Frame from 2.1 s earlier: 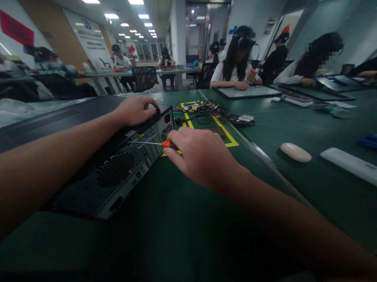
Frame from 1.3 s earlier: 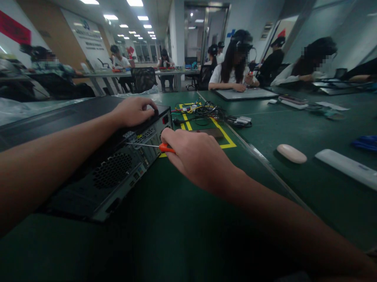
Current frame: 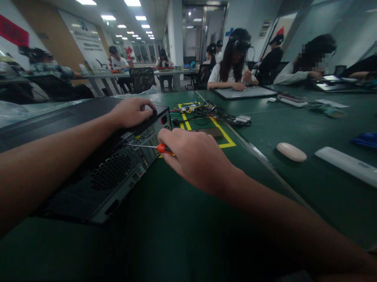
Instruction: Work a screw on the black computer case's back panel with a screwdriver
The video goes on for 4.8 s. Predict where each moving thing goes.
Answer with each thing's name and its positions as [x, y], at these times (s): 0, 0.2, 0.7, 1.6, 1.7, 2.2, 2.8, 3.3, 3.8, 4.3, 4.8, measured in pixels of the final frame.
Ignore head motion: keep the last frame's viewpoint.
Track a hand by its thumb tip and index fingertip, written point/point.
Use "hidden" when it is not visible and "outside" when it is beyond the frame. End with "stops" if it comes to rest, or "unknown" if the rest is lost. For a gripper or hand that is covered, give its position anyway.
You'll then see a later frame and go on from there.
right hand: [167, 147]/[160, 143] [167, 146]/[161, 143] [165, 146]/[160, 143] [165, 150]/[165, 147] [165, 150]/[166, 148] [160, 150]/[170, 152] [169, 148]/[162, 144] [168, 150]/[166, 146] [168, 150]/[168, 147] [166, 150]/[170, 149] [161, 150]/[170, 150]

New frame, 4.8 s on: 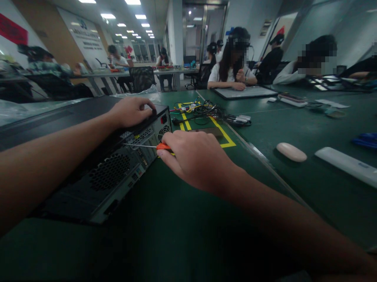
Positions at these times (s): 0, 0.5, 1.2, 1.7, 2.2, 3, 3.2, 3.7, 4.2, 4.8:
right hand: [160, 150]/[169, 150] [169, 147]/[164, 145] [167, 148]/[167, 146] [166, 149]/[168, 147] [161, 148]/[171, 151] [167, 147]/[162, 141] [166, 147]/[163, 141] [165, 148]/[169, 146] [165, 149]/[162, 141] [168, 145]/[157, 135]

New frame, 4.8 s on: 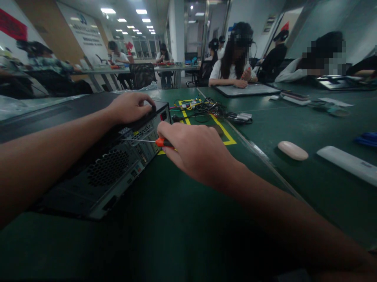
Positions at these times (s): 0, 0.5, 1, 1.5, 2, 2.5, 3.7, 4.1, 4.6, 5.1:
right hand: [167, 141]/[156, 132] [166, 143]/[160, 136] [164, 143]/[167, 141] [167, 144]/[156, 133] [167, 142]/[159, 135] [167, 144]/[163, 139] [159, 146]/[165, 143] [166, 142]/[160, 136] [166, 142]/[163, 138] [165, 144]/[166, 141]

